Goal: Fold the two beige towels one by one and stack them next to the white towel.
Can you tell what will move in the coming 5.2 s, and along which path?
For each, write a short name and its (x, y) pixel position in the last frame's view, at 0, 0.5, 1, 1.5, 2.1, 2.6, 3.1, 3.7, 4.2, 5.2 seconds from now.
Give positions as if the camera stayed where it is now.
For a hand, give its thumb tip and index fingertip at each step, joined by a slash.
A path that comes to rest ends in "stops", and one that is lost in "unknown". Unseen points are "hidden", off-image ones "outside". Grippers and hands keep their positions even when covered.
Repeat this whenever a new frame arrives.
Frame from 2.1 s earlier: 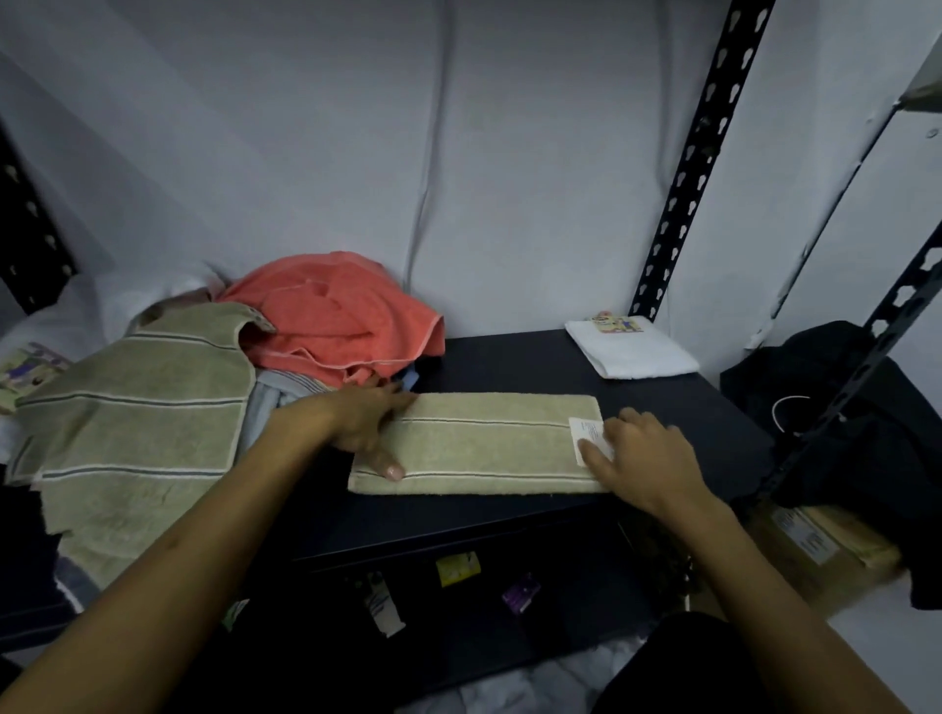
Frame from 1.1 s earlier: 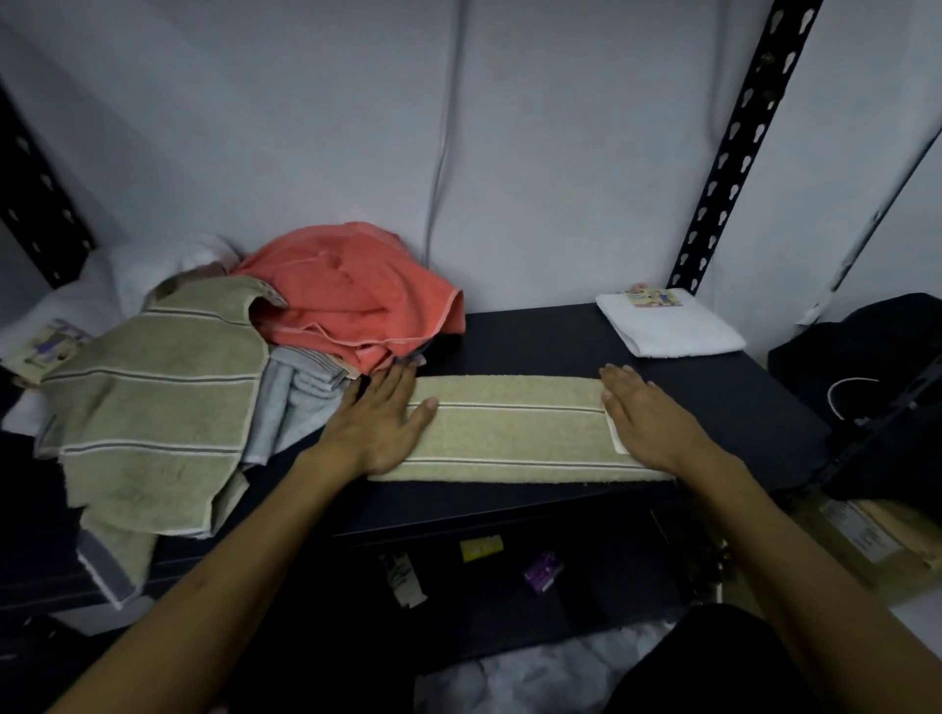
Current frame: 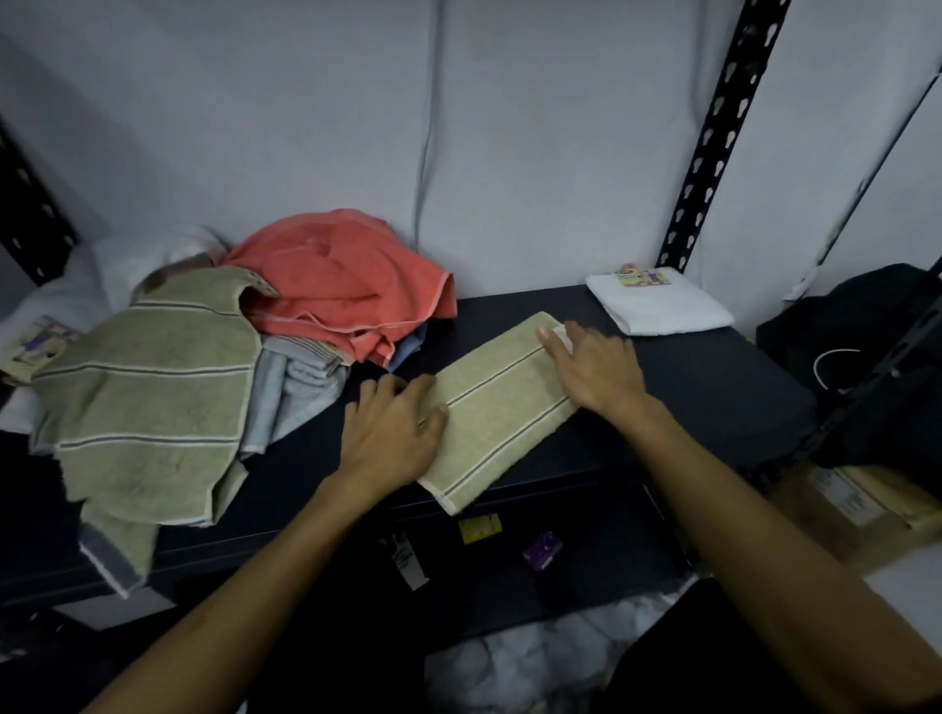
beige striped towel: (493, 409) (517, 398) (517, 397) (532, 406) (531, 392) (527, 399) (523, 400) (516, 403) (516, 403) (519, 427)
left hand: (442, 403)/(431, 371) (477, 459)/(476, 433) (469, 509)/(469, 464) (480, 463)/(479, 426) (478, 326)/(475, 329) (469, 348)/(466, 357) (496, 347)/(498, 328) (498, 381)/(478, 344) (496, 428)/(500, 375) (483, 416)/(479, 373)
right hand: (541, 336)/(565, 331) (523, 366)/(536, 338) (562, 486)/(553, 465) (608, 441)/(604, 430) (583, 331)/(577, 329) (551, 343)/(548, 349) (544, 349)/(538, 343) (536, 371)/(535, 342) (541, 459)/(534, 412) (546, 507)/(545, 428)

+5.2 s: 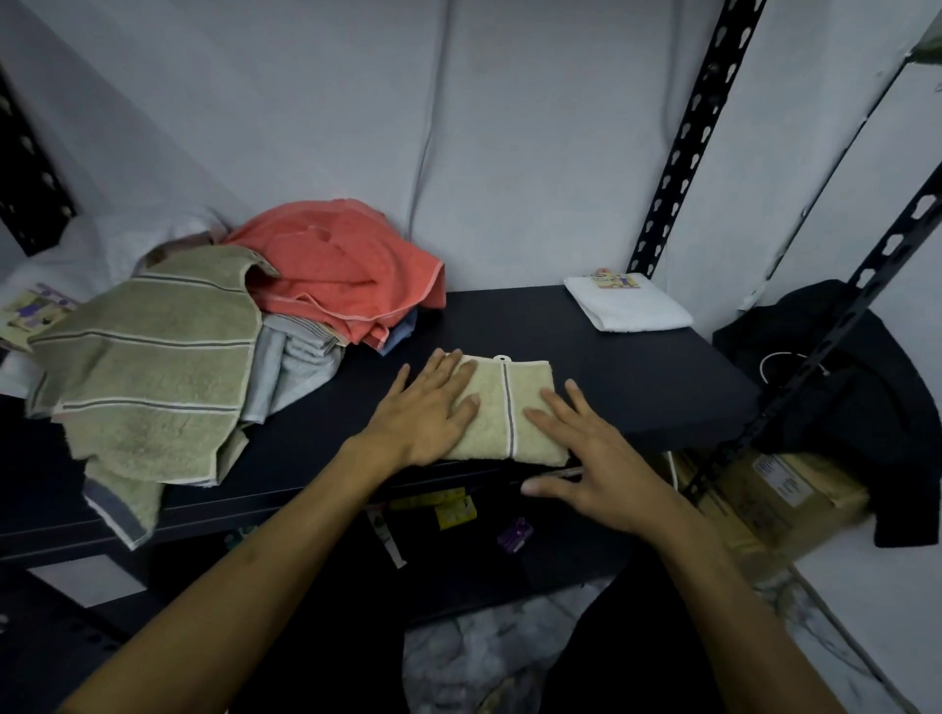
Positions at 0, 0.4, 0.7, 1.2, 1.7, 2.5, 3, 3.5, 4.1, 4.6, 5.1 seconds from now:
beige striped towel: (502, 409) (510, 390) (498, 359) (507, 339) (510, 355) (514, 379) (571, 393) (652, 374) (690, 362) (682, 361) (682, 361)
left hand: (472, 395)/(468, 357) (512, 406)/(526, 382) (516, 345)/(515, 312) (522, 284)/(512, 270) (480, 292)/(474, 294) (504, 361)/(501, 332) (550, 380)/(533, 342) (634, 366)/(616, 335) (613, 372)/(592, 341) (471, 337)/(453, 313) (224, 382)/(195, 350)
right hand: (528, 474)/(528, 406) (540, 418)/(536, 378) (544, 356)/(549, 351) (551, 326)/(545, 308) (569, 317)/(566, 324) (526, 363)/(524, 336) (607, 382)/(612, 354) (649, 355)/(656, 346) (658, 349)/(683, 324) (506, 331)/(524, 299) (251, 346)/(257, 300)

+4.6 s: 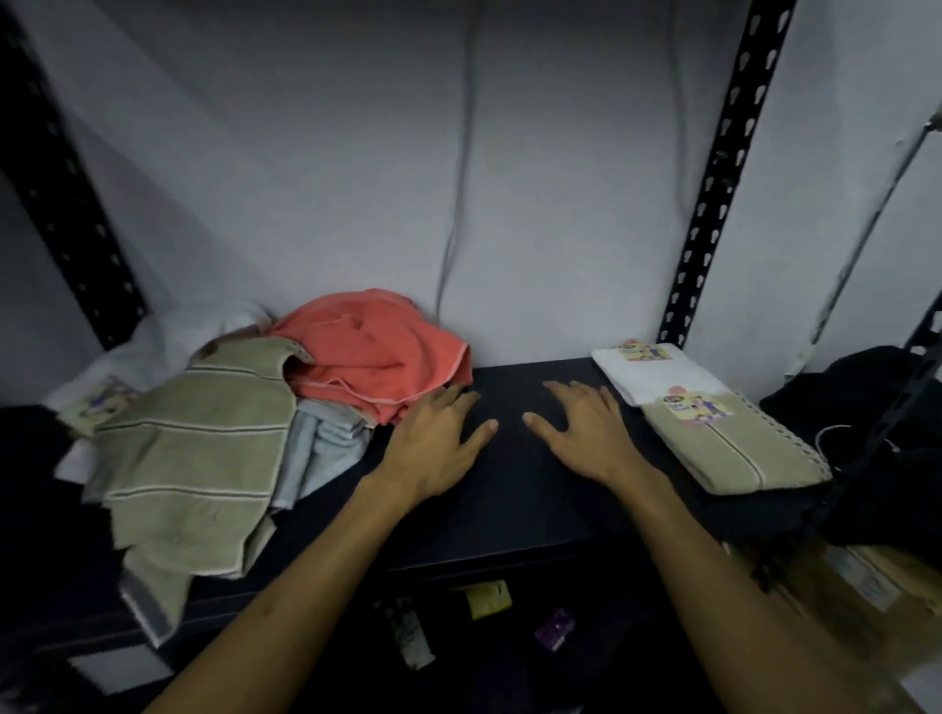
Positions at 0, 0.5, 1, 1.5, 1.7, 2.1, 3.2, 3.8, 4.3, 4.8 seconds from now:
beige striped towel: (196, 456) (196, 456) (229, 463) (361, 416) (456, 422) (539, 446) (549, 422) (563, 408) (525, 429) (521, 442)
left hand: (493, 421)/(476, 395) (256, 469)/(233, 436) (206, 469)/(224, 457) (346, 357)/(337, 357) (406, 372)/(429, 323) (473, 376)/(459, 376) (420, 345)/(412, 300) (353, 357)/(365, 347) (465, 324)/(463, 331) (542, 353)/(534, 355)
right hand: (529, 413)/(547, 379) (282, 435)/(290, 389) (294, 419)/(298, 421) (460, 320)/(468, 347) (597, 266)/(602, 297) (644, 359)/(659, 375) (687, 327)/(669, 326) (813, 324)/(824, 311) (631, 372)/(619, 349) (551, 368)/(556, 360)

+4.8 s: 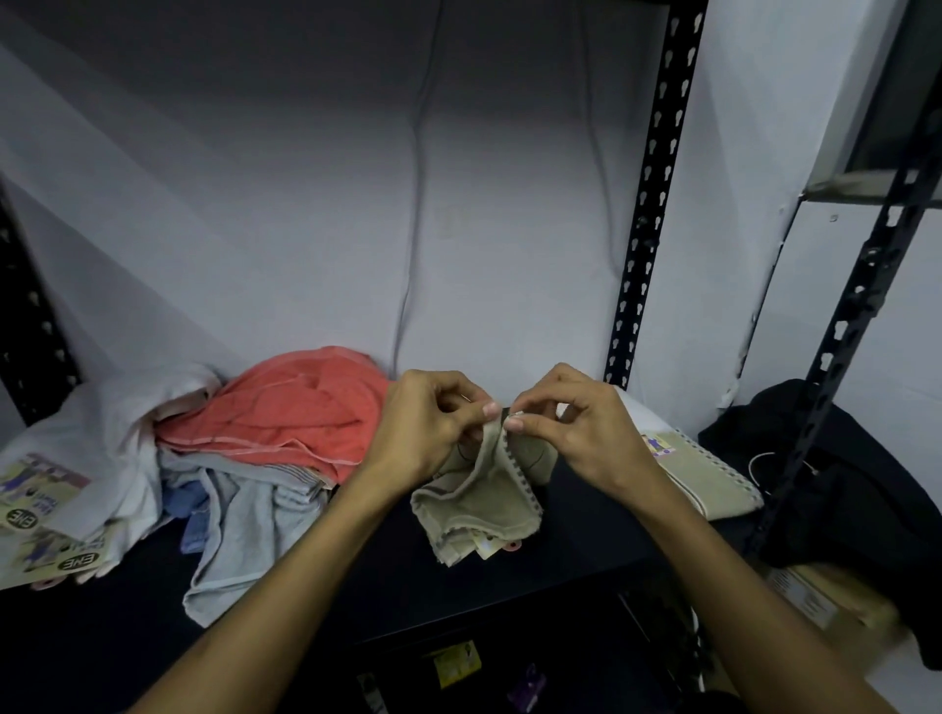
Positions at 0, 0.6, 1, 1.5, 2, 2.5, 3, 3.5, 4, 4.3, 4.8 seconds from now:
beige striped towel: (483, 493) (490, 484) (492, 489) (490, 498) (484, 497) (447, 433) (458, 393) (436, 422) (494, 351) (506, 353) (468, 500)
left hand: (498, 407)/(490, 409) (517, 391)/(505, 385) (496, 381)/(495, 366) (480, 365)/(489, 361) (459, 363)/(462, 349) (362, 304)/(365, 294) (356, 275)/(363, 268) (337, 305)/(343, 300) (385, 251)/(388, 251) (407, 290)/(393, 306) (365, 526)/(346, 512)
right hand: (507, 422)/(511, 414) (513, 387)/(537, 357) (511, 396)/(510, 387) (502, 385)/(496, 386) (490, 430)/(487, 439) (572, 408)/(592, 430) (591, 371)/(596, 387) (587, 409)/(581, 422) (615, 286)/(624, 285) (620, 335)/(617, 321) (571, 545)/(604, 555)

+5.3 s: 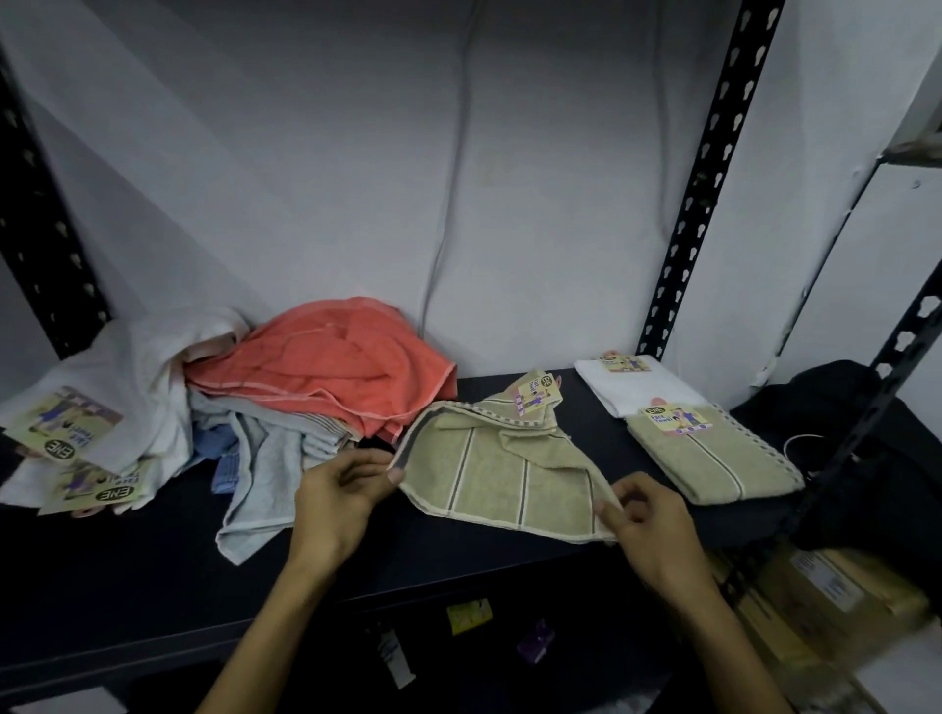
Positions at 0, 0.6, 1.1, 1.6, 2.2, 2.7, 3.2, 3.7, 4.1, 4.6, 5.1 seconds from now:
beige striped towel: (497, 471) (503, 462) (471, 483) (453, 486) (445, 481) (506, 466) (500, 510) (526, 505) (533, 494) (534, 468) (542, 466)
left hand: (401, 478)/(392, 464) (497, 505)/(494, 489) (414, 505)/(437, 495) (399, 500)/(396, 497) (395, 491)/(394, 481) (362, 431)/(363, 426) (410, 478)/(402, 474) (468, 538)/(445, 545) (485, 428)/(493, 420) (535, 461)/(526, 425) (525, 520)/(503, 497)
right hand: (597, 505)/(612, 511) (505, 508)/(501, 491) (551, 475)/(524, 445) (530, 476)/(521, 453) (519, 454)/(513, 452) (631, 388)/(622, 374) (549, 440)/(555, 437) (528, 416)/(534, 391) (537, 452)/(547, 428) (562, 500)/(566, 456) (562, 567)/(563, 520)

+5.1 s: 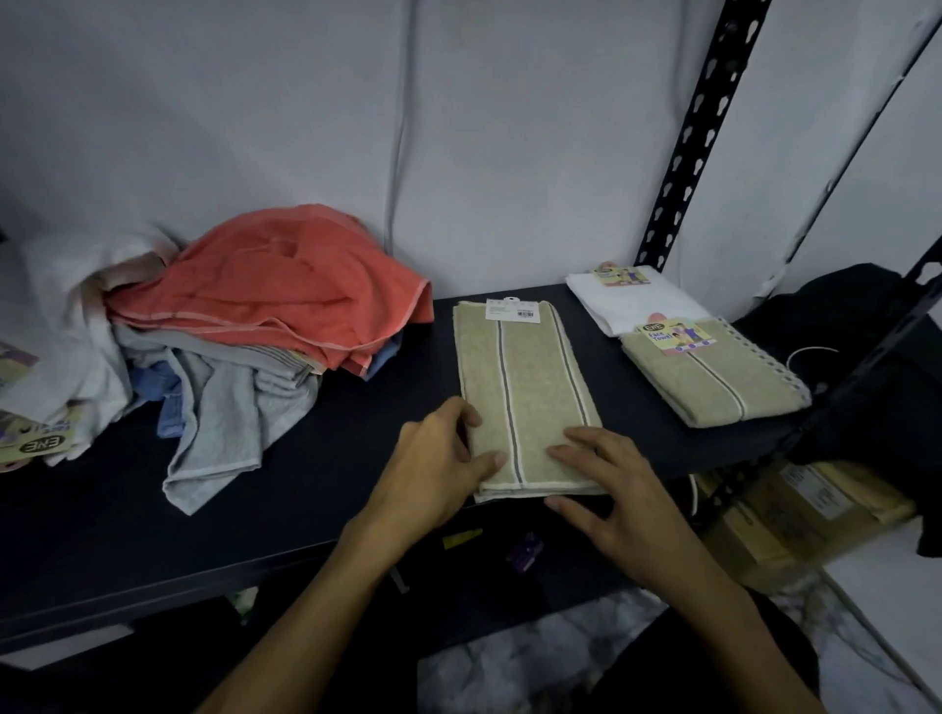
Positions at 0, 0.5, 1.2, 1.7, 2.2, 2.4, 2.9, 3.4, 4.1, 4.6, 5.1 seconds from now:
beige striped towel: (525, 395) (519, 402) (505, 422) (477, 453) (464, 421) (464, 421) (464, 421) (463, 419) (508, 417) (508, 441) (519, 418)
left hand: (507, 454)/(482, 430) (476, 455)/(455, 439) (509, 448)/(500, 392) (499, 439)/(493, 390) (547, 398)/(539, 361) (505, 405)/(489, 362) (407, 393)/(394, 377) (436, 408)/(410, 364) (423, 466)/(450, 436) (444, 520)/(457, 483) (457, 374)/(453, 348)
right hand: (546, 501)/(549, 451) (575, 502)/(555, 459) (562, 413)/(538, 406) (553, 417)/(551, 384) (555, 393)/(556, 359) (557, 394)/(556, 360) (556, 383)/(556, 362) (534, 372)/(530, 336) (540, 370)/(533, 345) (564, 525)/(535, 473) (582, 384)/(576, 364)

